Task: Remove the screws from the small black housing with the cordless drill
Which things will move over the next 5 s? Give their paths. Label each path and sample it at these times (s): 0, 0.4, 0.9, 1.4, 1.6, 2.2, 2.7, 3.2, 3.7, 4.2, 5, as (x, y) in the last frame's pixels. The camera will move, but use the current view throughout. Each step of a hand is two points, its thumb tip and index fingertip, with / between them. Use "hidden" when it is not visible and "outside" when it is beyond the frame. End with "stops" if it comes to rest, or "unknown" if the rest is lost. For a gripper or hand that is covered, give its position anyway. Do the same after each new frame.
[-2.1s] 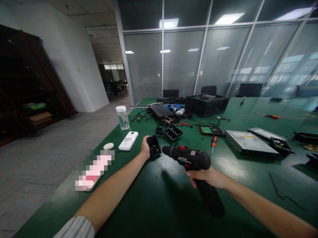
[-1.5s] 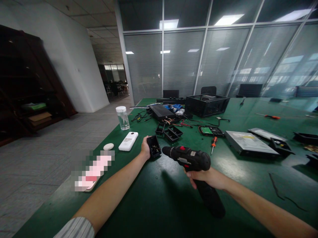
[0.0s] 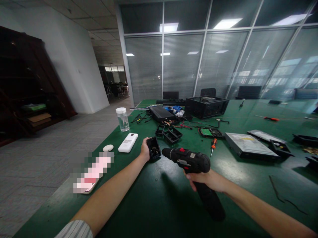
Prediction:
right hand: (186, 177)/(185, 175) (186, 176)/(186, 175) (187, 178)/(186, 175) (186, 179)/(180, 169) (188, 178)/(180, 162) (185, 172)/(183, 168) (185, 176)/(179, 167) (185, 174)/(182, 167) (185, 182)/(183, 176) stops

